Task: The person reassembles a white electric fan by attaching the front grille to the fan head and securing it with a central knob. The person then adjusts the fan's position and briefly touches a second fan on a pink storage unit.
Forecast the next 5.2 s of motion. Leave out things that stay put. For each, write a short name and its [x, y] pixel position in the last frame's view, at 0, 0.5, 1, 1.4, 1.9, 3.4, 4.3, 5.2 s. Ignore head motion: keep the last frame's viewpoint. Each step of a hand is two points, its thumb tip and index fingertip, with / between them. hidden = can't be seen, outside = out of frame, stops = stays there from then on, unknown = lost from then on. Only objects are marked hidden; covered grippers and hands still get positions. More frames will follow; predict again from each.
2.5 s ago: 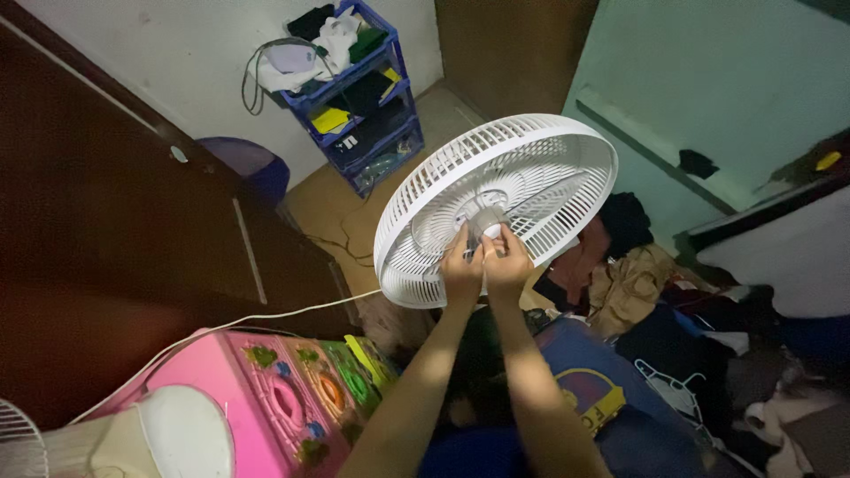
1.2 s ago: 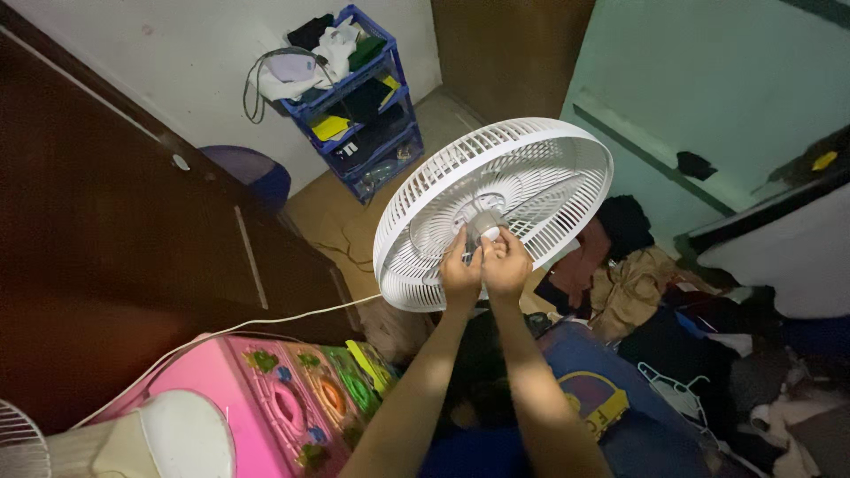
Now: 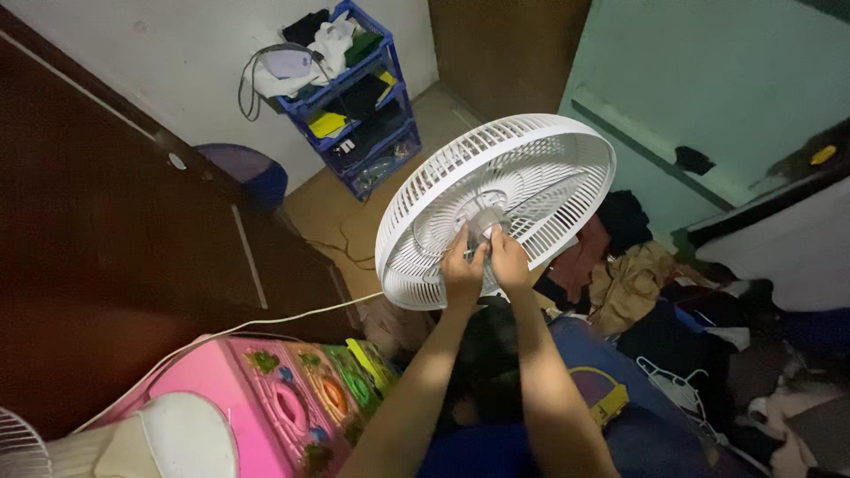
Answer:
right hand: [495, 229]/[490, 245] [486, 236]/[498, 225] [499, 243]/[510, 244] [499, 249]/[497, 231] [487, 233]/[492, 237] [501, 233]/[509, 238] [490, 235]/[499, 230] [488, 235]/[498, 223]

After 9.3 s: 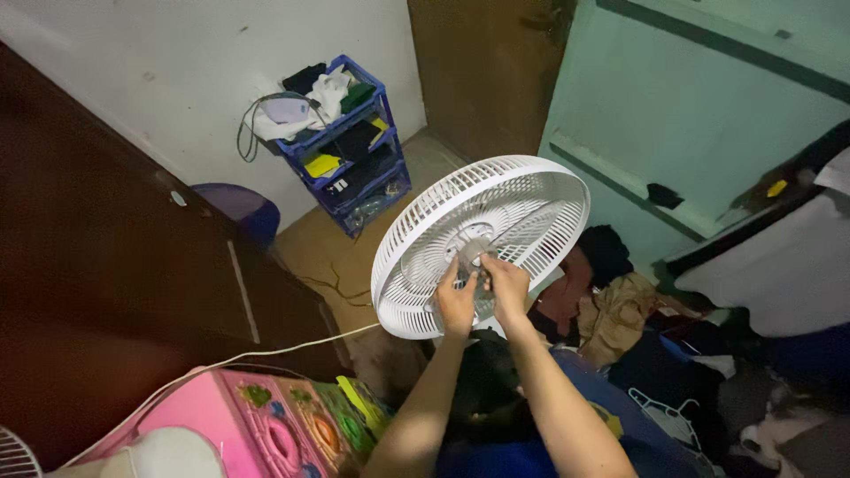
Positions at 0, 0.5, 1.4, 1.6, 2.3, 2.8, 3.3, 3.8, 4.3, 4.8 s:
small white fan knob: [478, 260] [477, 260] [498, 258] [497, 259] [494, 260] [493, 261] hidden hidden hidden [494, 262]
left hand: [475, 272]/[455, 254] [479, 292]/[444, 276] [483, 255]/[478, 243] [482, 251]/[478, 242] [482, 243]/[474, 234] [479, 247]/[474, 231] [478, 251]/[474, 239] [480, 251]/[478, 237] stops
right hand: [484, 257]/[482, 259] [487, 272]/[497, 268] [497, 263]/[492, 259] [495, 262]/[493, 255] [492, 247]/[491, 253] [487, 257]/[489, 250] [488, 261]/[487, 258] [490, 266]/[490, 258] [491, 255]/[484, 264] [486, 263]/[489, 259]

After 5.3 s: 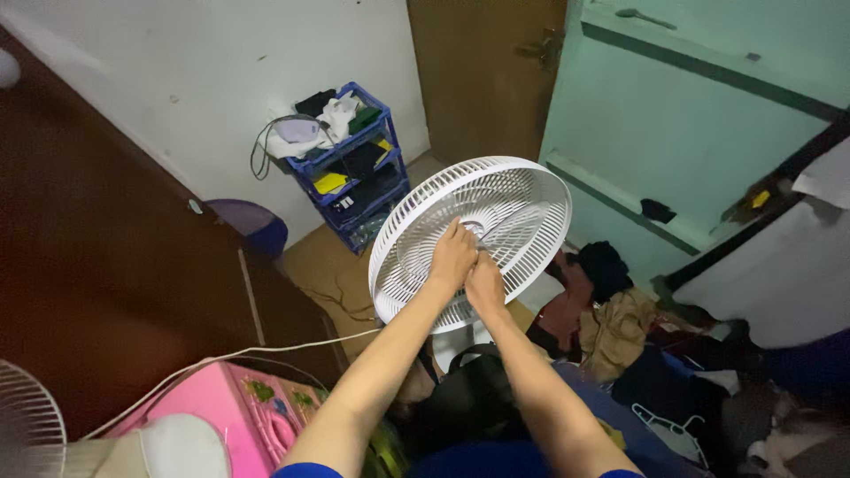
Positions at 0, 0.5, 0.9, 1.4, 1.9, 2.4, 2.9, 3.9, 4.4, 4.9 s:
white pedestal fan with clear blades: [469, 243] [468, 244] [473, 244] [473, 242] [463, 242] [465, 276] stops
left hand: [466, 258]/[465, 247] [468, 255]/[466, 241] [469, 255]/[470, 237] [470, 256]/[472, 233] [458, 284]/[465, 247] [377, 406]/[368, 395] [386, 416]/[361, 416] outside/[361, 456] [365, 474]/[351, 442] outside
right hand: [469, 261]/[475, 261] [478, 253]/[480, 271] [475, 252]/[471, 263] [477, 254]/[470, 263] [481, 272]/[488, 274] [432, 345]/[445, 344] [373, 462]/[332, 426] [382, 418]/[362, 435] [420, 409]/[430, 404] [192, 437]/[186, 387]

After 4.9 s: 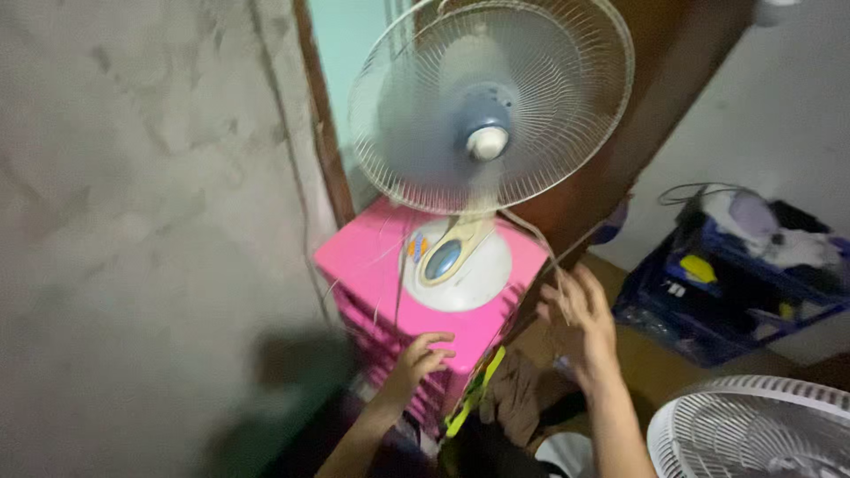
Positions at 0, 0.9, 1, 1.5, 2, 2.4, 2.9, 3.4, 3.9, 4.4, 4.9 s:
left hand: [450, 358]/[460, 338] [529, 251]/[540, 238] [580, 251]/[593, 239] outside outside outside outside outside outside outside outside/[819, 447]
right hand: [569, 299]/[576, 270] outside outside unknown

